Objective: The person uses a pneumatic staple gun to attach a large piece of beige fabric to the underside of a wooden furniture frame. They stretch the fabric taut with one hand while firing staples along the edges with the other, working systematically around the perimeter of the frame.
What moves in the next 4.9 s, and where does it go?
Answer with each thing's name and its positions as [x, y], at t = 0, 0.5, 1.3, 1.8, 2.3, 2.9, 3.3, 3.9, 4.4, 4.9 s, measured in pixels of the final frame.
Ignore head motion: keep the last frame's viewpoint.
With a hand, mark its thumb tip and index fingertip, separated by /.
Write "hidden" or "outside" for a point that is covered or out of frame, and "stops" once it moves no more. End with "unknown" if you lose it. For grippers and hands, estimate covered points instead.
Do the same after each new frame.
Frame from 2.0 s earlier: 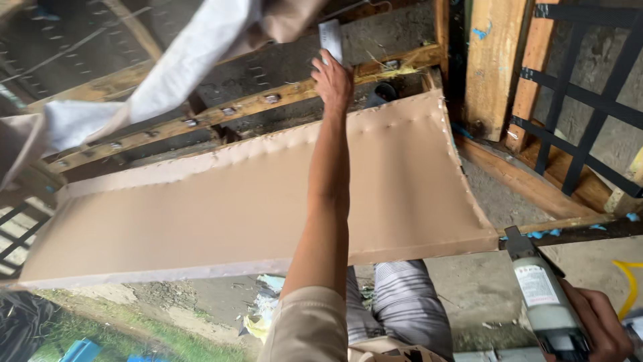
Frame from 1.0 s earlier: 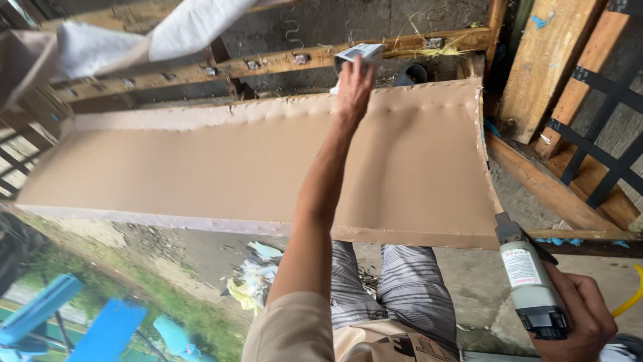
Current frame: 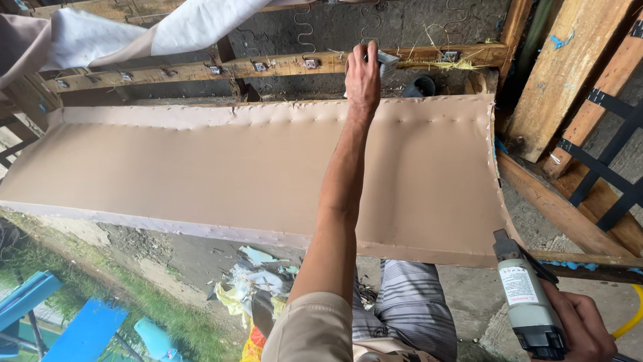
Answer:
pneumatic staple gun: [524, 294] [524, 292] [515, 280] [514, 279] [508, 272] [503, 267] [520, 269] outside outside outside
small white staple box: [384, 62] [397, 59] [423, 54] [446, 53] [466, 53] [437, 83] outside stops
metal strip of staples: hidden hidden hidden hidden hidden hidden [383, 168] [428, 249] [499, 228] outside
yellow coiled air hose: [633, 317] [631, 318] [624, 315] [619, 321] [617, 316] [608, 310] [609, 312] outside outside outside
left hand: [378, 66]/[372, 44] [369, 67]/[377, 39] [380, 57]/[385, 39] [377, 59]/[387, 36] [382, 69]/[391, 46] [380, 123]/[380, 103] [355, 176]/[358, 173] [409, 281]/[446, 250] [504, 242]/[488, 232] outside
right hand: [534, 319]/[545, 278] [526, 317]/[545, 279] [518, 298]/[539, 266] [513, 298]/[538, 266] [514, 288]/[534, 260] [510, 284]/[529, 254] [522, 283]/[544, 259] [592, 323]/[640, 319] outside outside

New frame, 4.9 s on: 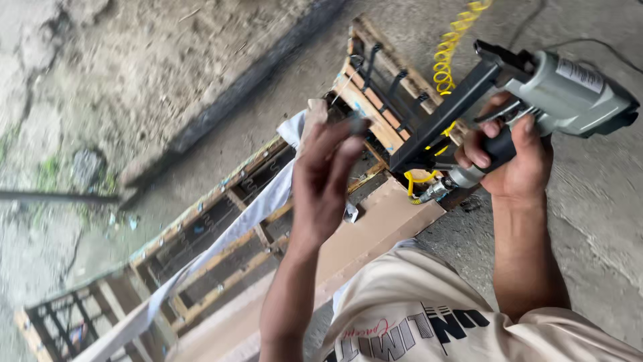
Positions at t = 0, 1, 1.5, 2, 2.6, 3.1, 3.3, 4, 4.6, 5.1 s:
pneumatic staple gun: [548, 96] [565, 83] [583, 99] [562, 97] [429, 85] [323, 177] [326, 207] [268, 286] [218, 284] [258, 239]
metal strip of staples: [358, 126] [416, 115] [445, 73] [459, 53] hidden hidden hidden hidden hidden hidden
yellow coiled air hose: [445, 65] [545, 3] [537, 10] outside [346, 38] [338, 201] [343, 241] [314, 311] [289, 295] [295, 219]
left hand: [358, 141]/[364, 122] [440, 132]/[402, 130] [439, 57]/[460, 49] [447, 73]/[462, 51] [326, 180]/[302, 146] [318, 227]/[277, 201] [321, 240]/[289, 215] [277, 340]/[265, 337] [280, 327]/[274, 324] [250, 301]/[249, 301]
right hand: [534, 129]/[501, 114] [535, 110]/[516, 90] [552, 133]/[522, 105] [533, 127]/[500, 105] [464, 84]/[432, 80] [350, 137]/[347, 133] [340, 195]/[336, 180] [265, 288]/[257, 278] [215, 286]/[222, 281] [257, 242]/[259, 242]

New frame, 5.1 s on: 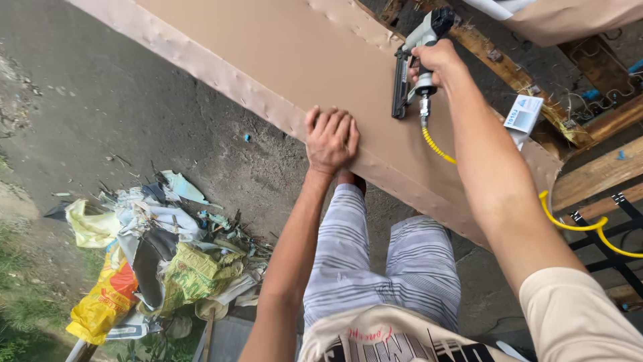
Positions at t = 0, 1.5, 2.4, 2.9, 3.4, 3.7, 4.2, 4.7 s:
pneumatic staple gun: [422, 52] [484, 130] hidden hidden outside hidden hidden hidden
yellow coiled air hose: [563, 223] [509, 241] hidden hidden outside outside outside outside
left hand: [353, 121]/[348, 115] [347, 162]/[341, 156] [331, 187]/[326, 177] [372, 125]/[362, 113] [597, 231]/[629, 175] outside outside outside
right hand: [413, 49]/[413, 56] [475, 135]/[476, 139] [583, 351]/[581, 347] outside unknown

